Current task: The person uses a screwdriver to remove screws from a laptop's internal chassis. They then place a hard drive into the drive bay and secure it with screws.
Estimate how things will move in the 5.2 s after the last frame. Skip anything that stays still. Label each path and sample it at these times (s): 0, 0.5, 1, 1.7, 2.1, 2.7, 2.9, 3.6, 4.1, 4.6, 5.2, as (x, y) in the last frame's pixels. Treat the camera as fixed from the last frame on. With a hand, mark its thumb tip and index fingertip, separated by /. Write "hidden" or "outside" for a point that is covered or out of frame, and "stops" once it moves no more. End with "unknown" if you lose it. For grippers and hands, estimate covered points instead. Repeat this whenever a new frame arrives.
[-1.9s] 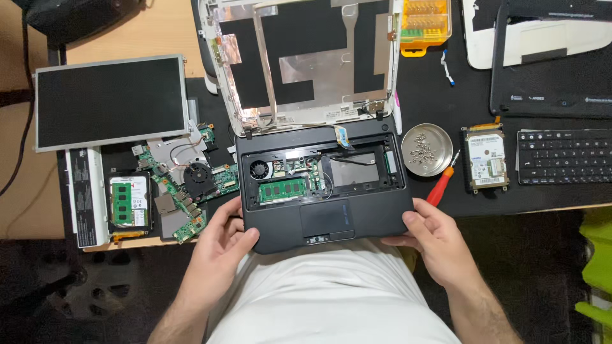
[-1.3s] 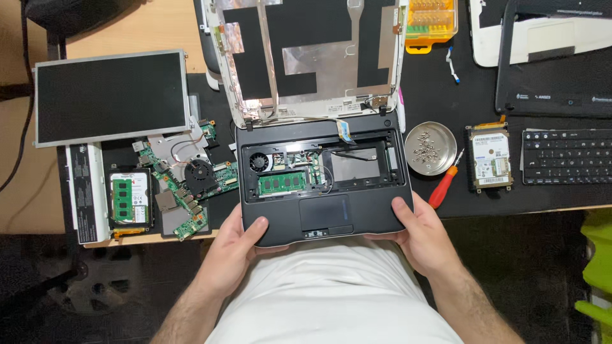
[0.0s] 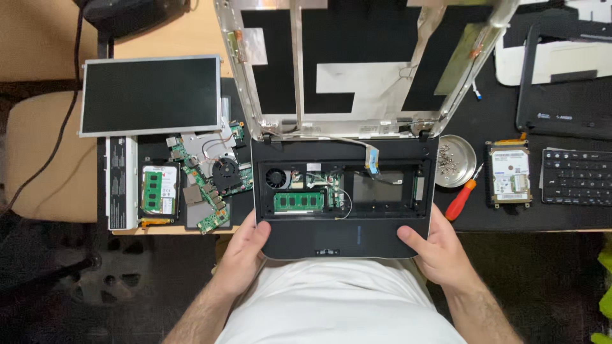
partly disassembled laptop: (344, 151) (348, 162) (343, 171) (342, 175) (341, 170) (341, 165) (343, 164) (342, 141) stops
display cable with blue connector: (372, 159) (372, 159) (372, 159) (372, 159) (372, 159) (372, 159) (372, 159) (372, 159) (372, 159) (372, 159) (351, 164)
left hand: (265, 224)/(277, 200) (255, 203)/(263, 172) (273, 171)/(269, 135) (290, 182)/(277, 147) (282, 208)/(254, 172) (293, 226)/(261, 182) (308, 245)/(263, 181) (289, 242)/(271, 224) (288, 241)/(284, 232) (285, 238)/(289, 236) (297, 245)/(290, 242)
right hand: (402, 230)/(400, 200) (431, 194)/(414, 173) (422, 171)/(414, 160) (392, 178)/(405, 155) (389, 197)/(421, 154) (387, 216)/(422, 175) (388, 230)/(426, 179) (386, 250)/(419, 193) (379, 254)/(380, 231) (379, 242)/(368, 233) (352, 165)/(359, 159)

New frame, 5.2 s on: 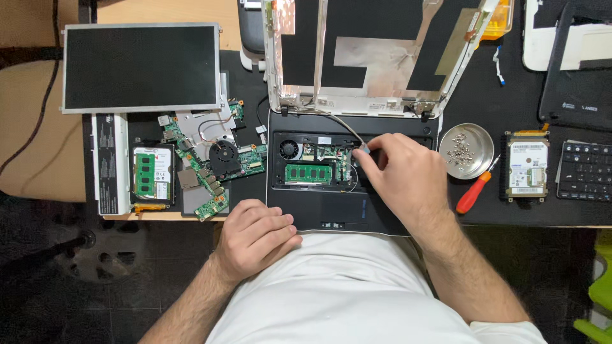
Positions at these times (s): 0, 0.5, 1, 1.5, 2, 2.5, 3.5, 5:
red and orange screwdriver: (476, 188) (476, 188) (476, 188) (476, 188) (476, 188) (480, 183) (401, 175) (385, 169)
display cable with blue connector: (363, 150) (384, 121) (385, 128) stops
left hand: (303, 236)/(296, 232) (306, 222)/(301, 224) (327, 224)/(318, 211) (314, 226)/(307, 214) (319, 228)/(312, 203) (352, 216)/(334, 189) (360, 222)/(341, 177) (359, 219)/(342, 173)
right hand: (363, 151)/(371, 145) (388, 131)/(391, 109) (381, 194)/(376, 194) (363, 188)/(352, 182) (363, 191)/(356, 188) (470, 197)/(477, 192) (417, 178)/(409, 164) (369, 166)/(388, 158)

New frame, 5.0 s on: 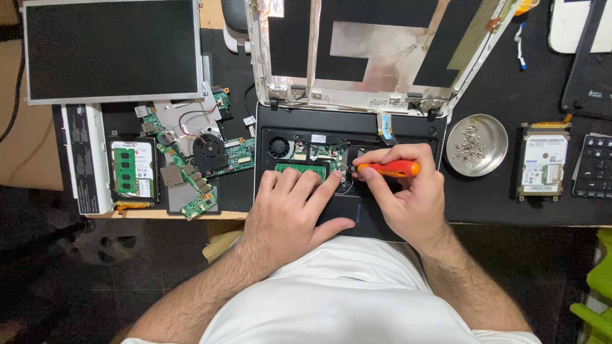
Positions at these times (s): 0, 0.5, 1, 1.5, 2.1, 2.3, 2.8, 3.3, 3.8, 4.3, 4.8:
right hand: (367, 168)/(388, 160) (360, 170)/(381, 161) (366, 169)/(386, 159) (365, 175)/(387, 167) (359, 175)/(381, 167) stops

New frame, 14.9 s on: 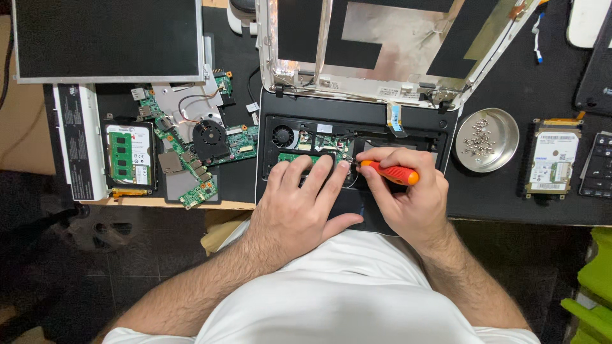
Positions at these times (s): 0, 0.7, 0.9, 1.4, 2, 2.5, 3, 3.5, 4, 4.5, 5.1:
red and orange screwdriver: (387, 172) (387, 172) (385, 171) (390, 172) (398, 174) (459, 177) (452, 181) (456, 178) stops
small wireless card: (559, 172) (559, 172) (559, 172) (559, 172) (559, 172) (559, 172) (559, 172) (559, 172) (549, 189) (390, 188) (343, 164)
left hand: (363, 217)/(342, 163) (363, 218)/(343, 163) (362, 218)/(343, 163) (363, 219)/(343, 163) (359, 218)/(343, 167) (341, 196)/(341, 186) (341, 199)/(327, 202) (353, 207)/(334, 208) (352, 192)/(353, 176) (347, 185)/(338, 185) (325, 182)/(320, 179)
right hand: (364, 167)/(388, 164) (363, 171)/(389, 165) (363, 171)/(387, 164) (368, 168)/(391, 165) (376, 170)/(400, 165) (451, 190)/(475, 154) (450, 198)/(466, 185) (549, 187)/(555, 158) (530, 186)/(554, 181) (383, 198)/(385, 184) (344, 174)/(348, 164)

